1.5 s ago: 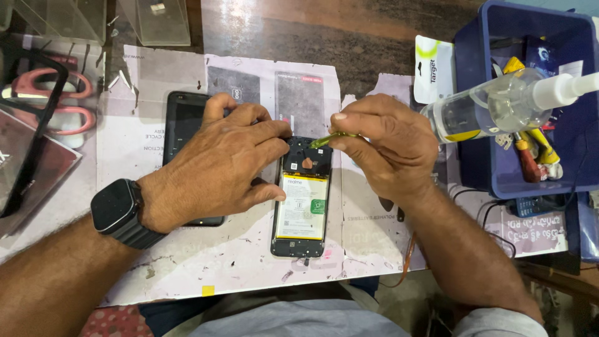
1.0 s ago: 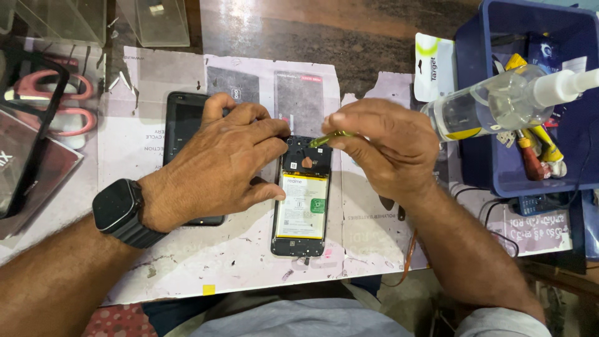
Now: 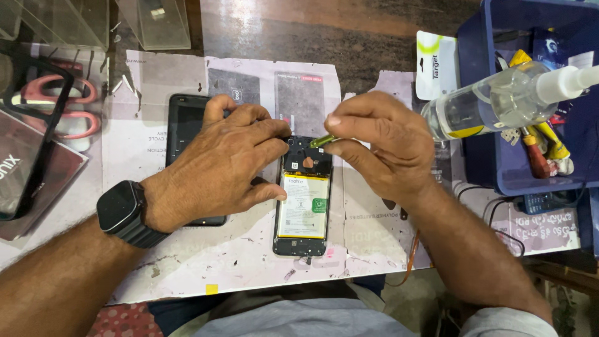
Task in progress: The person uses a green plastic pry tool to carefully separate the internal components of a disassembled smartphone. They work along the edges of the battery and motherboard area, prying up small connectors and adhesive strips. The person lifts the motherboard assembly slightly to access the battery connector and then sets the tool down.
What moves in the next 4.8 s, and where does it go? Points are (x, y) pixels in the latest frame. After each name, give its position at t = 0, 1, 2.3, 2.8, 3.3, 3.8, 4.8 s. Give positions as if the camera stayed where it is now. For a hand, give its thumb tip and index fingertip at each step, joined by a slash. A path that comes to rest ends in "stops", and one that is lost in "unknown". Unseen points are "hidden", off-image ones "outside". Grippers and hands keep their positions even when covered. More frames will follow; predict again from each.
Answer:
left hand: (281, 199)/(287, 148) (280, 200)/(286, 149) (280, 200)/(286, 148) (278, 200)/(285, 149) (279, 199)/(286, 148) (280, 202)/(285, 150) (282, 167)/(274, 165)
right hand: (330, 151)/(336, 127) (332, 150)/(332, 129) (331, 155)/(334, 128) (334, 149)/(333, 129) (329, 154)/(332, 129) (336, 138)/(335, 118) (346, 145)/(355, 117)

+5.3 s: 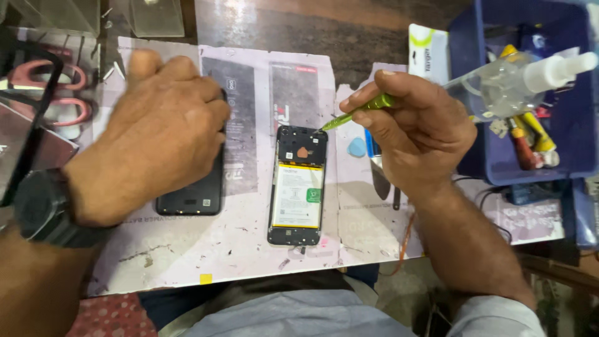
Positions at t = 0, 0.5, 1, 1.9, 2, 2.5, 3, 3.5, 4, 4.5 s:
green precision screwdriver: (352, 114) (351, 127) (350, 126) (348, 126) (349, 125) (354, 122) (355, 128) (347, 140) stops
left hand: (218, 136)/(211, 130) (273, 177)/(279, 139) (275, 178)/(279, 141) (275, 177)/(280, 141) (275, 179)/(279, 143) (276, 182)/(280, 142) (281, 174)/(286, 134) (289, 171)/(288, 151) (283, 163)/(280, 158) (265, 155)/(248, 152)
right hand: (363, 116)/(383, 77) (363, 125)/(383, 107) (366, 125)/(385, 107) (363, 122)/(382, 103) (363, 122)/(380, 103) (372, 117)/(389, 100) (380, 121)/(399, 103) (380, 132)/(395, 116) (383, 124)/(397, 108) (369, 128)/(381, 107)

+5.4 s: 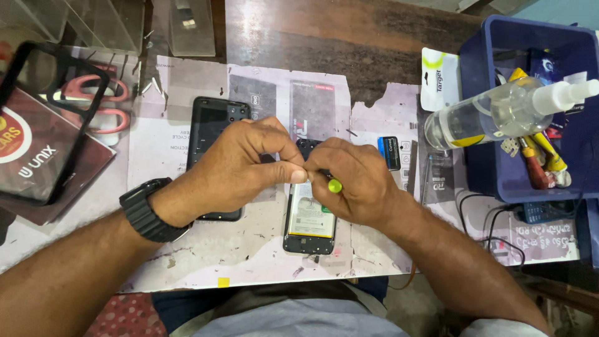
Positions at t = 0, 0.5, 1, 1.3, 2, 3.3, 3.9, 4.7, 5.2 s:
green precision screwdriver: (332, 183) (352, 157) (313, 172) (283, 153) (400, 178) (364, 210) (334, 206) (337, 200) (352, 208)
black plastic motherboard cover: (309, 150) (309, 150) (309, 150) (309, 150) (309, 150) (309, 150) (309, 150) (323, 158) (332, 170)
left hand: (304, 180)/(301, 175) (299, 156)/(302, 151) (258, 118)/(251, 112) (240, 87)/(232, 91) (294, 197)/(304, 155) (295, 196)/(307, 101) (296, 197)/(311, 104) (298, 195)/(310, 113) (314, 190)/(321, 152)
right hand: (312, 173)/(315, 163) (327, 165)/(317, 167) (282, 178)/(282, 174) (256, 157)/(252, 149) (382, 190)/(381, 175) (346, 217)/(362, 200) (339, 224)/(350, 226) (339, 222)/(346, 221) (343, 221)/(349, 221)

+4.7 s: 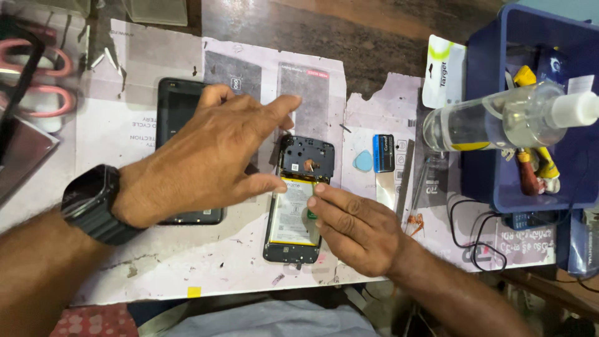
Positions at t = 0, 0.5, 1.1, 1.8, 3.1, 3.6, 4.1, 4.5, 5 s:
green precision screwdriver: (320, 197) (336, 207) (358, 221) (364, 207) (399, 182) (387, 178) (392, 150) stops
opened smartphone with exposed battery: (299, 200) (299, 200) (299, 200) (299, 200) (296, 196) (293, 186) (289, 190) (293, 186) (293, 186)
black plastic motherboard cover: (308, 157) (310, 159) (207, 122) (183, 128) (148, 133) stops
left hand: (277, 190)/(294, 97) (296, 185)/(306, 143) (185, 138)/(176, 146) (162, 140)/(167, 131) (272, 257)/(302, 156) (266, 246)/(302, 146) (258, 221)/(280, 114) (262, 218)/(277, 114) (265, 220)/(278, 115)
right hand: (321, 220)/(329, 221) (326, 220)/(332, 222) (345, 202)/(346, 213) (352, 186)/(352, 196) (378, 184)/(436, 142) (366, 183)/(419, 143) (376, 152)/(431, 115) stops

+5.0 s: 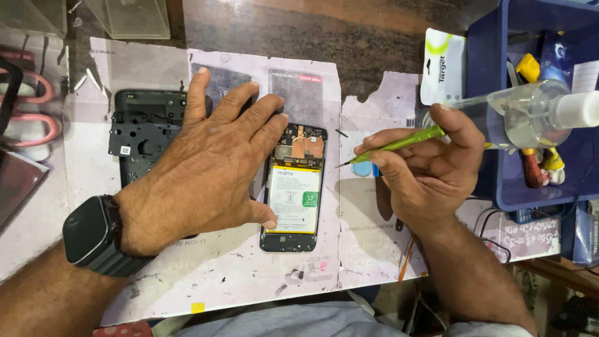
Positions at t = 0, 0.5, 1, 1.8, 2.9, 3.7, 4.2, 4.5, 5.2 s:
green precision screwdriver: (393, 146) (391, 149) (345, 179) (350, 176) hidden hidden hidden hidden hidden
right hand: (383, 153)/(436, 110) (378, 155)/(431, 115) (344, 191)/(341, 160) (345, 188)/(340, 164) (339, 196)/(340, 184) (326, 211)/(294, 201) (328, 209)/(296, 205) (332, 216)/(294, 206) (311, 204)/(316, 197)

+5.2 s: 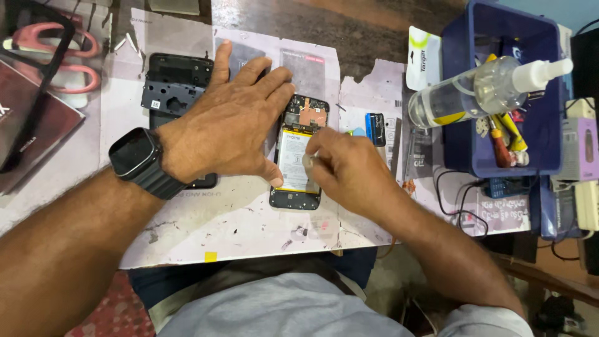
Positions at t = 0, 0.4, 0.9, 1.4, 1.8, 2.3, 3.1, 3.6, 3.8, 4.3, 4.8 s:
opened smartphone with exposed battery: (299, 153) (299, 153) (303, 139) (305, 136) (303, 140) (309, 130) (314, 125) (314, 125) (314, 125) (316, 121) (315, 126)
left hand: (274, 188)/(287, 85) (287, 179)/(276, 88) (306, 169)/(314, 76) (308, 127)/(311, 47) (311, 125)/(314, 73) (320, 92)/(346, 84) (319, 77)/(345, 84) (319, 79)/(342, 85) (320, 80)/(343, 85) (321, 84)/(344, 83) (317, 85)/(345, 91)
right hand: (313, 165)/(318, 158) (330, 148)/(332, 132) (335, 140)/(342, 115) (329, 147)/(334, 147) (328, 145)/(335, 151) (334, 138)/(339, 147) (335, 136)/(342, 145) (333, 136)/(342, 146) (334, 136)/(343, 147) (337, 129)/(340, 137) (338, 131)/(346, 139)

